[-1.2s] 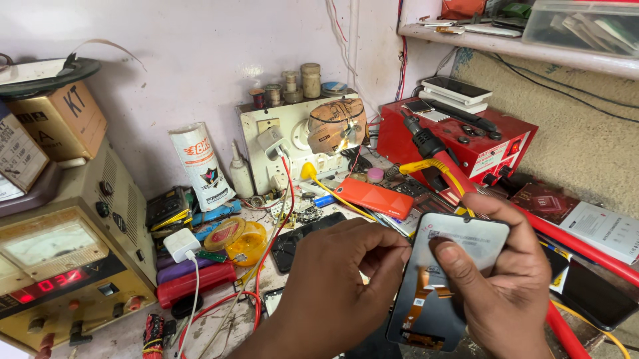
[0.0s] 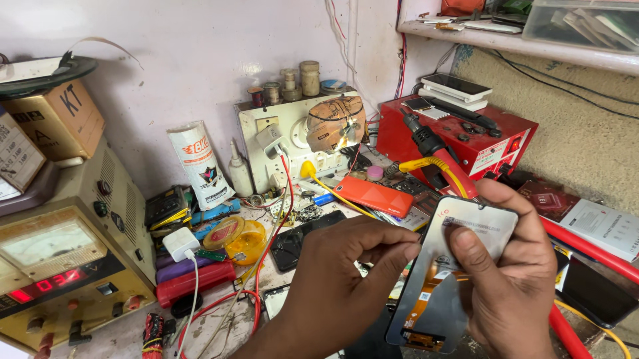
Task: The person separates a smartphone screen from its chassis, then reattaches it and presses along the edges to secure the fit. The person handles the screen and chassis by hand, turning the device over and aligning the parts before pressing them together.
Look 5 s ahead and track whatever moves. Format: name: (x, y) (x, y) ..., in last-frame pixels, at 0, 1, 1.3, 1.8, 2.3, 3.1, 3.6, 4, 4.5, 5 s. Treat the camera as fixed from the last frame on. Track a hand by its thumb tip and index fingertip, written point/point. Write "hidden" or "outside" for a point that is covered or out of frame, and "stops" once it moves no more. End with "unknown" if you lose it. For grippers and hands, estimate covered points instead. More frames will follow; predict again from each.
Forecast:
smartphone screen with orange flex cable: (449, 272) (442, 275) (451, 275) (464, 270) (462, 262) (480, 249) (501, 242) (506, 241) (505, 238) (523, 230)
left hand: (407, 251)/(411, 243) (401, 252)/(390, 245) (367, 237)/(363, 236) (398, 243)/(397, 247) (416, 269)/(423, 261) (413, 280)/(410, 276) (411, 277)/(397, 282) (423, 274)/(426, 270) (416, 273)/(409, 266) (361, 228)/(363, 246)
right hand: (461, 232)/(484, 192) (436, 240)/(468, 199) (464, 228)/(484, 187) (490, 216)/(491, 177) (480, 220)/(498, 181) (500, 201)/(526, 173) (537, 194)/(556, 174) (537, 195)/(573, 170) (532, 196)/(574, 173) (574, 181)/(594, 158)

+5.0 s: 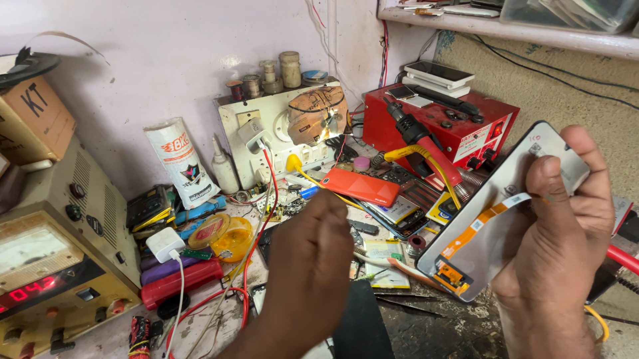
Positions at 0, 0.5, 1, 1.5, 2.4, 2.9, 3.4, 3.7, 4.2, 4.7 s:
smartphone screen with orange flex cable: (501, 212) (477, 223) (459, 239) (486, 216) (493, 208) (409, 225) (383, 220) (372, 212) (369, 228) (364, 223)
left hand: (340, 218)/(343, 236) (411, 257)/(409, 243) (327, 196)/(333, 215) (398, 253)/(405, 250) (397, 255)/(383, 270) (387, 239)/(391, 228) (367, 232)/(367, 226) (386, 246)/(378, 217) (372, 239)/(379, 235) (354, 219)/(358, 208)
right hand: (548, 161)/(569, 136) (515, 178)/(543, 146) (484, 188)/(511, 155) (525, 158)/(523, 133) (537, 154)/(551, 143) (430, 194)/(425, 163) (407, 261)/(400, 250) (391, 265)/(402, 252) (406, 268)/(398, 246) (398, 277)/(395, 242)

